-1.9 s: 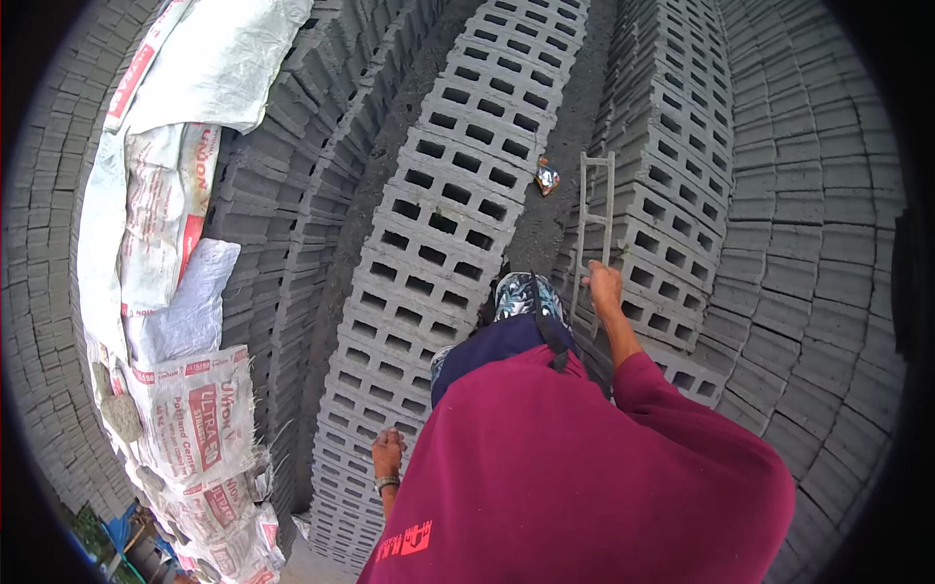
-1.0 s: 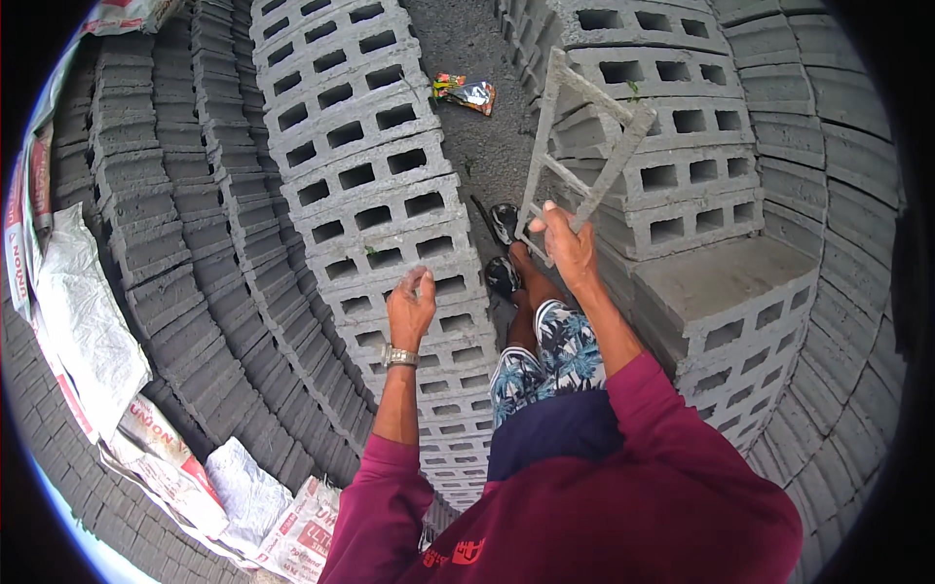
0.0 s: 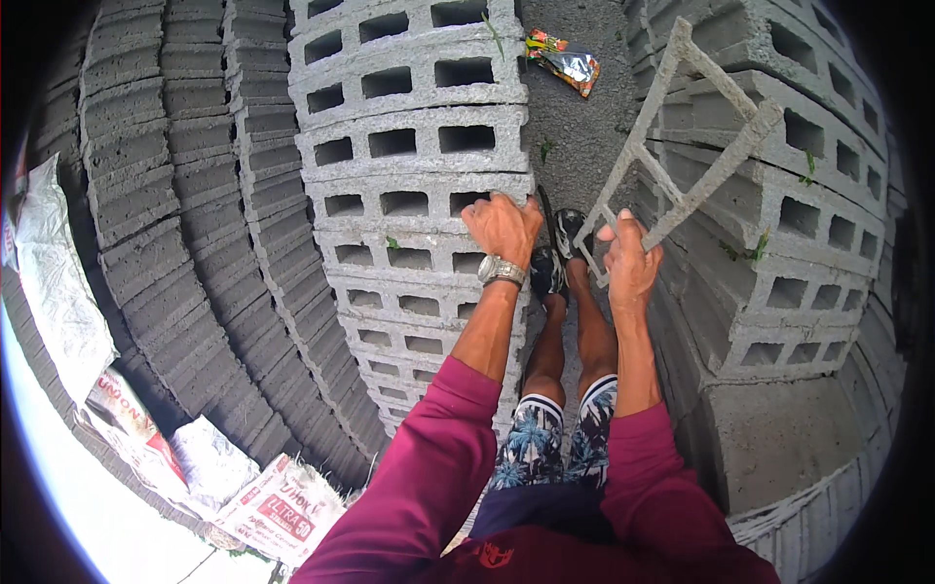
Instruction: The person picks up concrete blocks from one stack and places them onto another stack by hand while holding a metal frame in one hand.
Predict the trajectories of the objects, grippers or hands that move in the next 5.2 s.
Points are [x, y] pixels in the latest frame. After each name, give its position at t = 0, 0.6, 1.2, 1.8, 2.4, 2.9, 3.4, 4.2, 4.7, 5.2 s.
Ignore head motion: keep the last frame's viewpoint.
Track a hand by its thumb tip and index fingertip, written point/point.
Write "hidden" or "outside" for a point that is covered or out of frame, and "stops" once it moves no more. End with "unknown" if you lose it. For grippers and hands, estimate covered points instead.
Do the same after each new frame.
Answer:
ladder-shaped metal frame: [665, 168] [446, 49] [638, 100] [650, 138] [657, 129] [236, 213] [308, 142] [692, 210] [648, 186] [648, 111]
gray three-hole concrete block: [403, 204] [403, 204] [403, 204] [403, 204] [403, 204] [403, 204] [403, 204] [409, 206] [429, 216] [421, 216]
left hand: [531, 204]/[510, 213] [544, 201]/[531, 203] [547, 201]/[527, 204] [527, 217]/[505, 226] [508, 278]/[487, 260] [527, 291]/[505, 265] [525, 289]/[509, 262] [531, 204]/[510, 214] [504, 244]/[461, 262] [501, 242]/[452, 267]
right hand: [629, 216]/[608, 240] [434, 136]/[445, 184] [581, 156]/[567, 196] [615, 176]/[594, 194] [605, 177]/[581, 211] [243, 227]/[291, 261] [335, 207]/[366, 225] [659, 260]/[636, 287] [626, 234]/[606, 258] [615, 139]/[593, 168]

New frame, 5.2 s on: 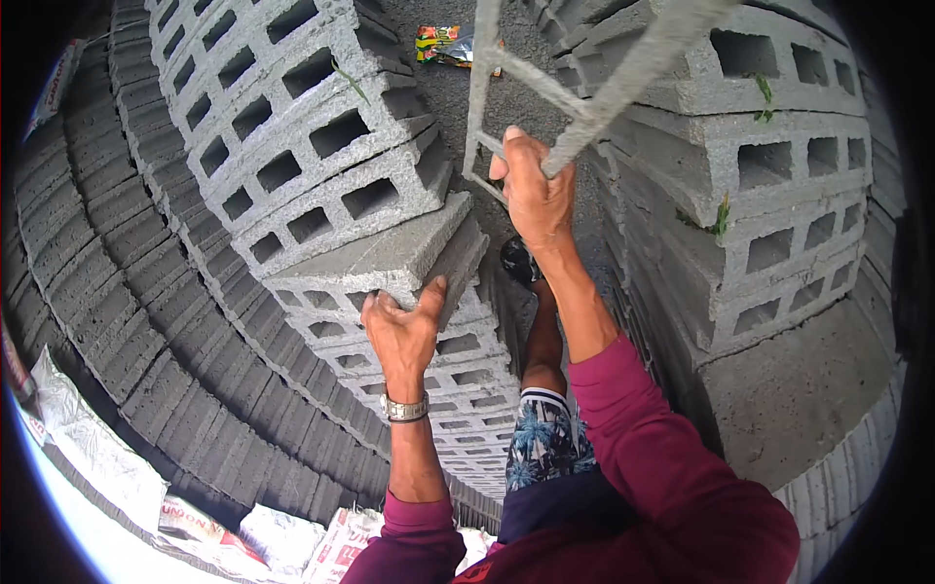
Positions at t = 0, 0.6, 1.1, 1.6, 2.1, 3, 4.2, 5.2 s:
ladder-shaped metal frame: [544, 85] [497, 135] [516, 51] [476, 87] [630, 111] [649, 156] [387, 234] [387, 234]
gray three-hole concrete block: [365, 274] [375, 265] [376, 269] [378, 267] [370, 261] [385, 395] [546, 488] [822, 430]
left hand: [440, 283]/[405, 322] [443, 282]/[407, 316] [441, 283]/[402, 323] [450, 276]/[416, 310] [429, 251]/[398, 258] [301, 437]/[315, 443] [479, 554]/[456, 571] [660, 574]/[598, 496]
right hand: [514, 135]/[504, 174] [508, 184]/[505, 216] [516, 103]/[510, 144] [508, 135]/[515, 164] [611, 189]/[603, 230] [667, 303]/[660, 329] [742, 526]/[740, 504] [829, 445]/[858, 418]

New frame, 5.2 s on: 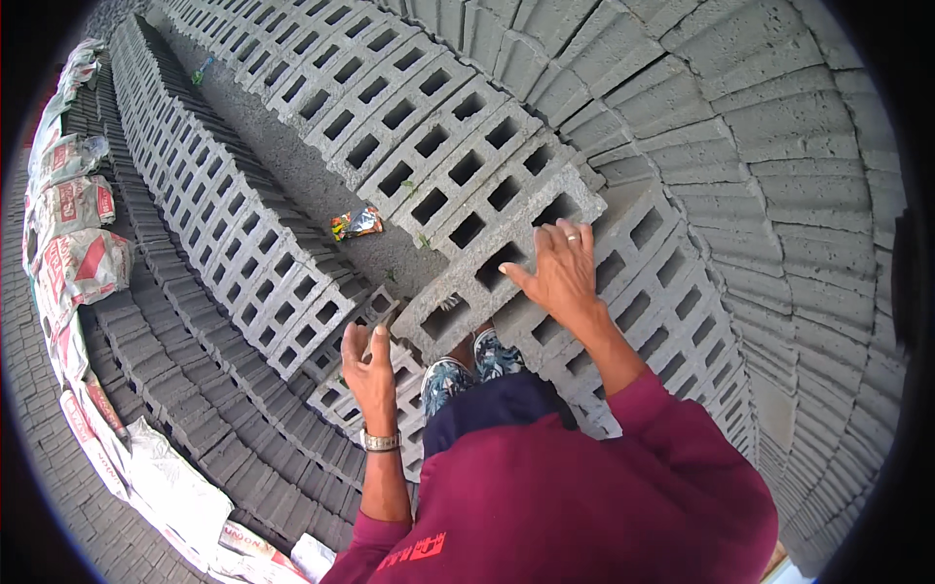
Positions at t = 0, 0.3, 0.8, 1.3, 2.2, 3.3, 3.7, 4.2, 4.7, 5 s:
ladder-shaped metal frame: [348, 336] [348, 336] [348, 336] [348, 336] [348, 336] [280, 327] [348, 216] [355, 226] [354, 234] [364, 229]
gray three-hole concrete block: [500, 266] [495, 265] [543, 242] [563, 230] [559, 237] stops
left hand: [375, 329]/[364, 325] [436, 317]/[429, 343] [481, 309]/[479, 322] [508, 296]/[507, 322] [367, 391]/[375, 395] [351, 326]/[339, 329] [355, 297]/[346, 319] [354, 329]/[347, 348] [357, 330]/[350, 345] [362, 314]/[353, 332]
right hand: [514, 266]/[543, 238] [511, 253]/[536, 235] [564, 229]/[586, 219] [587, 211]/[606, 195] [385, 334]/[389, 330] [314, 316]/[328, 307] [338, 236]/[350, 251] [345, 245]/[351, 258] [347, 250]/[353, 264] [354, 246]/[361, 256]

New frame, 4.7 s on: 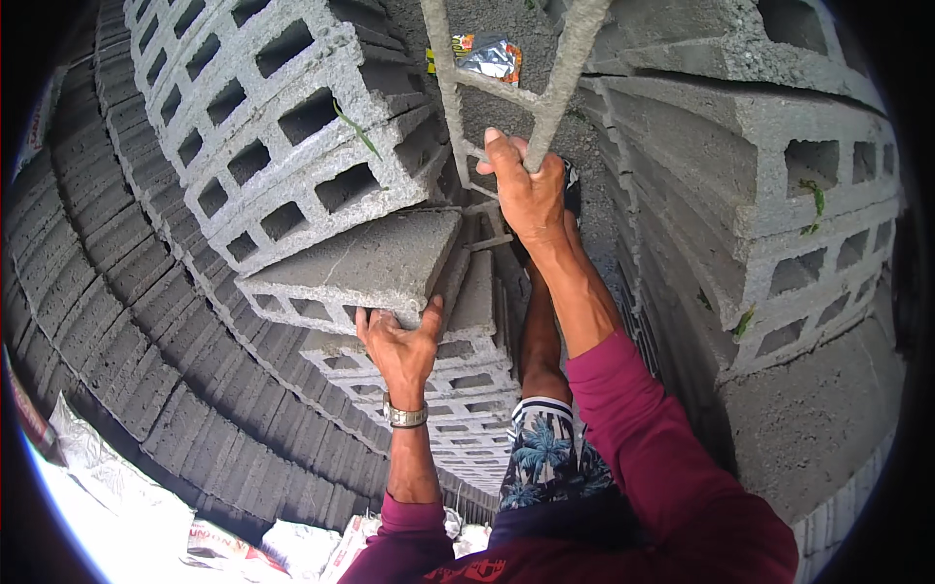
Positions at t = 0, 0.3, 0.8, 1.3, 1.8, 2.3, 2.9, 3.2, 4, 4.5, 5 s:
ladder-shaped metal frame: [500, 91] [530, 96] [514, 65] [526, 61] [504, 22] [480, 43] [543, 18] outside outside [445, 14] [444, 21]
gray three-hole concrete block: [348, 280] [347, 278] [323, 291] stops
gray three-hole concrete block: [282, 219] [282, 219] [288, 225] [313, 224] [313, 232] [308, 237] [306, 236] [284, 233] stops
gray three-hole concrete block: [248, 162] [248, 162] [248, 162] [248, 162] [248, 162] [248, 162] [248, 162] [247, 168] [281, 181] [280, 185] [294, 170]
left hand: [438, 302]/[410, 313] [462, 275]/[424, 291] [419, 159]/[382, 195] [433, 201]/[402, 232] [412, 216]/[379, 258] [408, 222]/[373, 268] [438, 207]/[397, 228] [385, 101]/[339, 116] [376, 159]/[336, 205] [373, 168]/[332, 200] [381, 159]/[341, 192]
right hand: [493, 136]/[485, 165] [521, 139]/[514, 160] [515, 100]/[504, 139] [520, 105]/[513, 134] [477, 37]/[469, 64] [456, 59]/[454, 97] [501, 38]/[495, 62] [497, 15]/[488, 49] outside/[426, 18] [431, 9]/[430, 39] [438, 21]/[436, 51]

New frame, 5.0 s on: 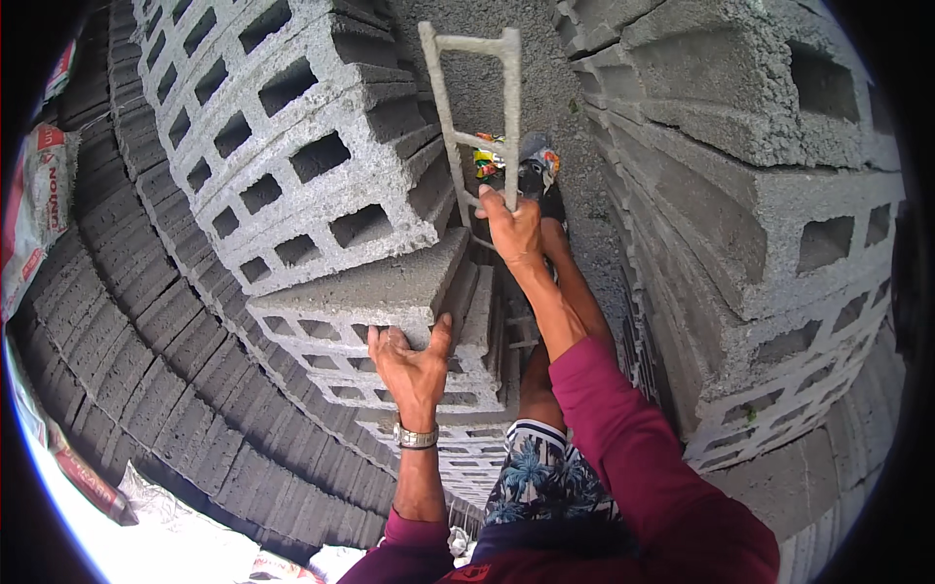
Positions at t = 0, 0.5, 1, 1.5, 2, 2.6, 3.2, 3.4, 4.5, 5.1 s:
ladder-shaped metal frame: [479, 140] [477, 156] [487, 155] [504, 126] [521, 102] [516, 113] [551, 64] outside [168, 130] [500, 31]
gray three-hole concrete block: [354, 304] [351, 310] [349, 312] [347, 316] [349, 317] [351, 312] [325, 328] stops
gray three-hole concrete block: [297, 250] [297, 250] [297, 250] [297, 250] [297, 250] [297, 250] [297, 250] [298, 253] [305, 251] [319, 259]
left hand: [439, 323]/[403, 338] [443, 317]/[411, 336] [440, 325]/[412, 353] [437, 329]/[408, 353] [435, 329]/[406, 352] [456, 314]/[423, 330] [419, 216]/[377, 226] [425, 194]/[391, 213] [436, 198]/[416, 218] [407, 262]/[374, 301]
right hand: [483, 186]/[479, 206] [486, 199]/[485, 215] [485, 194]/[483, 216] [490, 185]/[484, 202] [491, 165]/[484, 189] [508, 170]/[501, 185] [521, 135]/[524, 174] [454, 86]/[474, 146] [214, 190]/[271, 210] [492, 92]/[479, 131]

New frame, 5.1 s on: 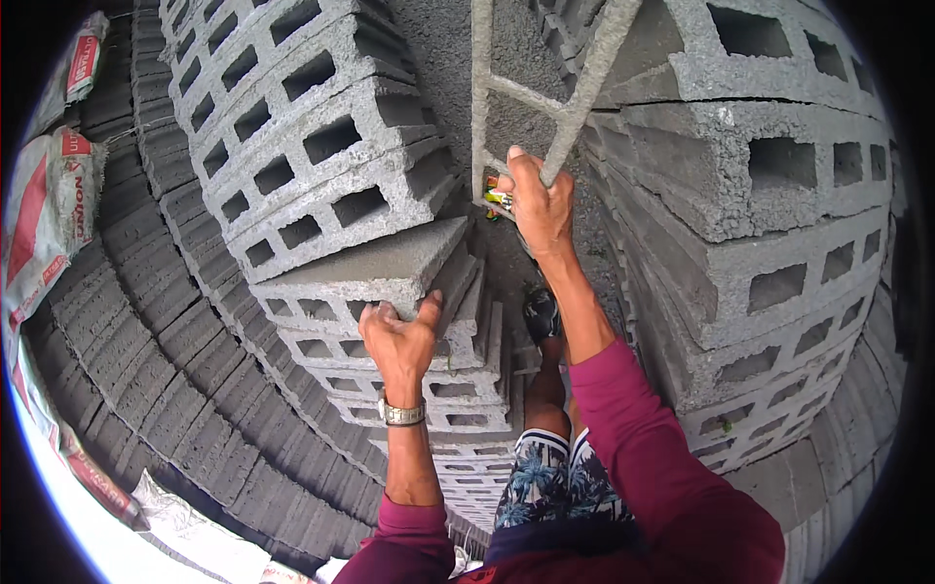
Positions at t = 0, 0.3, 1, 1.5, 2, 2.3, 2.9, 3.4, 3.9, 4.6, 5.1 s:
ladder-shaped metal frame: [529, 96] [490, 118] [519, 100] [552, 98] [513, 57] [473, 51] [466, 98] [465, 61] [292, 113] [315, 96] [315, 96]
gray three-hole concrete block: [402, 416] [402, 416] [402, 416] [402, 416] [402, 416] [402, 416] [402, 416] [402, 416] [402, 416] [416, 402] [434, 404]
gray three-hole concrete block: [351, 286] [352, 286] [347, 289] [328, 300] stops
gray three-hole concrete block: [301, 231] [301, 231] [301, 231] [293, 238] [319, 237] [327, 226] [323, 232] [325, 228] [298, 244] stops
left hand: [435, 295]/[403, 328] [430, 306]/[397, 340] [438, 290]/[406, 317] [423, 190]/[383, 214] [419, 221]/[380, 247] [418, 221]/[385, 263] [407, 224]/[376, 263] [411, 223]/[380, 257] [415, 349]/[394, 337] [364, 393]/[341, 386] [369, 404]/[354, 403]
right hand: [519, 154]/[505, 185] [494, 168]/[488, 203] [513, 151]/[506, 186] [524, 149]/[514, 185] [498, 103]/[490, 143] [466, 83]/[462, 121] [479, 126]/[479, 157] [473, 102]/[476, 133] [326, 149]/[326, 103] [485, 413]/[523, 380] [509, 395]/[530, 384]

